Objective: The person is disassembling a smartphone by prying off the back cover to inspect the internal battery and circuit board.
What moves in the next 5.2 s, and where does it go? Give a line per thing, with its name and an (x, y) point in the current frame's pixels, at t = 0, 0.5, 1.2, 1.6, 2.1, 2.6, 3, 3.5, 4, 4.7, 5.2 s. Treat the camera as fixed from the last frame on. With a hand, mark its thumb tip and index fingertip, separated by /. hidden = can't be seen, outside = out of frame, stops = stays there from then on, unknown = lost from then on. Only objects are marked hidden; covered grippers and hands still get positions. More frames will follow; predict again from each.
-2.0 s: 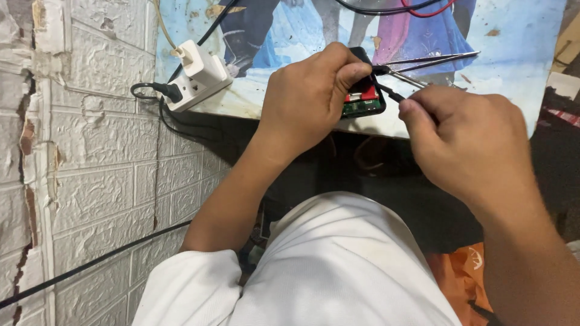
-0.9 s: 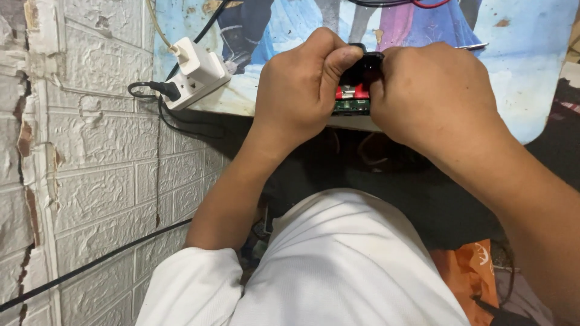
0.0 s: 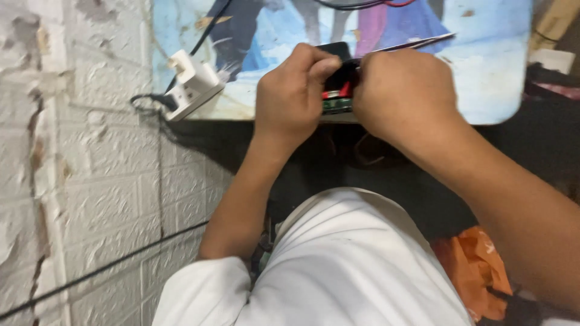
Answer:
phone body with battery and circuit board: (335, 92) (281, 69) (356, 56) (353, 55) (360, 54) (356, 60) (326, 52) (333, 57) (328, 66) (319, 68) (319, 71)
black phone back cover: (338, 71) (274, 52) (349, 54) (346, 54) (352, 52) (352, 52) (331, 47) (336, 54) (330, 63) (321, 65) (320, 69)
black pointed pry tool: hidden (366, 35) (401, 37) (397, 38) (405, 34) (413, 30) (432, 16) hidden hidden hidden hidden
left hand: (325, 62)/(329, 67) (254, 64)/(260, 51) (333, 105)/(345, 71) (373, 103)/(334, 21) (353, 103)/(333, 35) (372, 74)/outside (344, 59)/outside (314, 30)/(316, 16) (295, 25)/(311, 25) (286, 25)/(312, 37) (289, 31)/(312, 42)
right hand: (370, 88)/(376, 88) (375, 47)/(378, 59) (365, 78)/(380, 74) (356, 86)/(385, 78) (359, 88)/(387, 76) (373, 91)/(401, 75) (422, 32)/(417, 60) (375, 68)/(367, 53) (362, 74)/(357, 53) (354, 76)/(342, 62) (347, 78)/(337, 64)

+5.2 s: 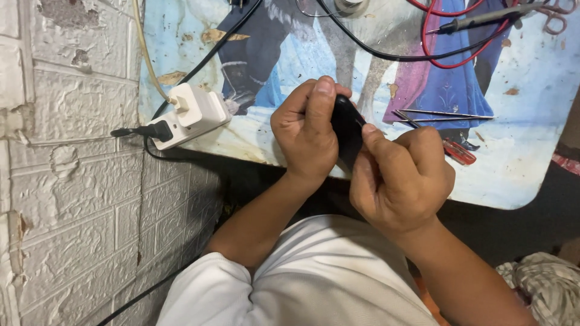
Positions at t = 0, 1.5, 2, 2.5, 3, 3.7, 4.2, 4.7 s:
phone body with battery and circuit board: (348, 132) (357, 137) (344, 136) (343, 135) (357, 121) (376, 122) (369, 118) (358, 119)
black phone back cover: (350, 129) (359, 135) (345, 134) (345, 133) (357, 117) (385, 116) (383, 112) (375, 108)
left hand: (324, 84)/(346, 96) (335, 83)/(338, 71) (314, 73)/(348, 95) (318, 79)/(338, 90) (278, 65)/(337, 45) (409, 148)/(370, 33) (395, 135)/(360, 36) (386, 132)/(325, 33)
right hand: (376, 142)/(370, 129) (388, 136)/(392, 142) (386, 131)/(386, 142) (384, 147)/(386, 156) (355, 160)/(400, 110) (412, 154)/(409, 127) (411, 141)/(406, 119) (405, 136)/(409, 113)

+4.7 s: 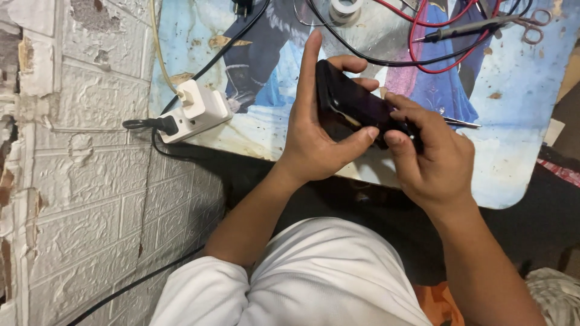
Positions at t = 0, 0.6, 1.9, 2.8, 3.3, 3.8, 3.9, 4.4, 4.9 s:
phone body with battery and circuit board: (349, 116) (356, 123) (384, 116) (376, 123) (345, 120) (339, 110) (341, 105) (342, 104) (336, 102)
black phone back cover: (364, 105) (369, 108) (401, 121) (425, 135) (455, 92) (434, 18) (426, 20) hidden hidden
black pointed pry tool: hidden (402, 167) (413, 132) hidden hidden hidden hidden (414, 30) (391, 43)
left hand: (374, 127)/(318, 37) (383, 127)/(344, 72) (393, 103)/(385, 77) (382, 157)/(395, 80) (345, 128)/(358, 67) (332, 71)/(350, 54) (328, 64)/(353, 51) (338, 73)/(354, 49) (342, 75)/(339, 50)
right hand: (392, 132)/(397, 112) (395, 168)/(404, 159) (416, 138)/(414, 130) (432, 126)/(431, 105) (487, 35)/(500, 41) outside/(464, 2) outside (414, 34)/(411, 14) (394, 51)/(394, 35)

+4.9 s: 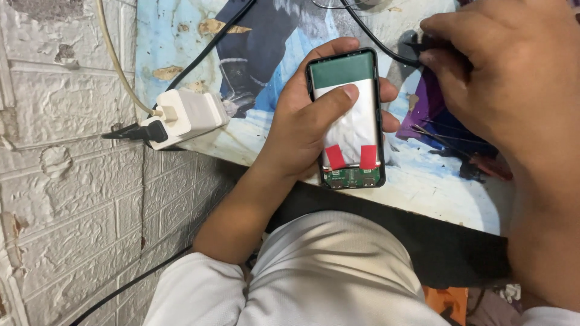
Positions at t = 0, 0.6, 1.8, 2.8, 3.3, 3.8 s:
phone body with battery and circuit board: (346, 120) (349, 112) (384, 85) (420, 101) (428, 103) (424, 109)
black pointed pry tool: (426, 43) (461, 55) stops
left hand: (356, 90)/(356, 51) (351, 82)/(347, 44) (347, 92)/(338, 73) (384, 122)/(382, 76) (374, 125)/(379, 112) (374, 121)/(382, 100)
right hand: (429, 45)/(432, 26) (387, 196)/(380, 120) (465, 119)/(500, 55) (437, 101)/(489, 44) (421, 118)/(488, 48) (441, 111)/(485, 57)

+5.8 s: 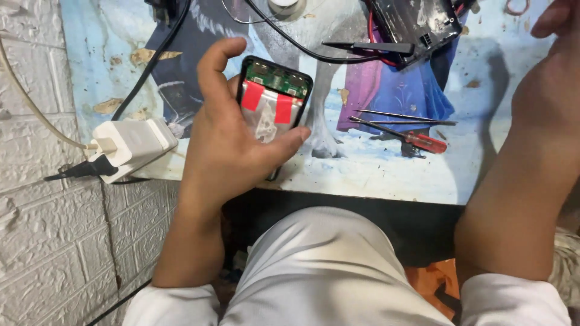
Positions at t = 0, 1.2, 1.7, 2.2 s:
phone body with battery and circuit board: (270, 113) (317, 113) stops
red-handled screwdriver: (406, 137) (406, 137) (415, 136) (436, 118)
left hand: (304, 130)/(246, 48) (330, 146)/(337, 94) (325, 148)/(336, 99) (327, 147)/(348, 112)
right hand: (572, 10)/(548, 29) (462, 75)/(486, 57) (446, 142)/(431, 125) (438, 130)/(463, 111)

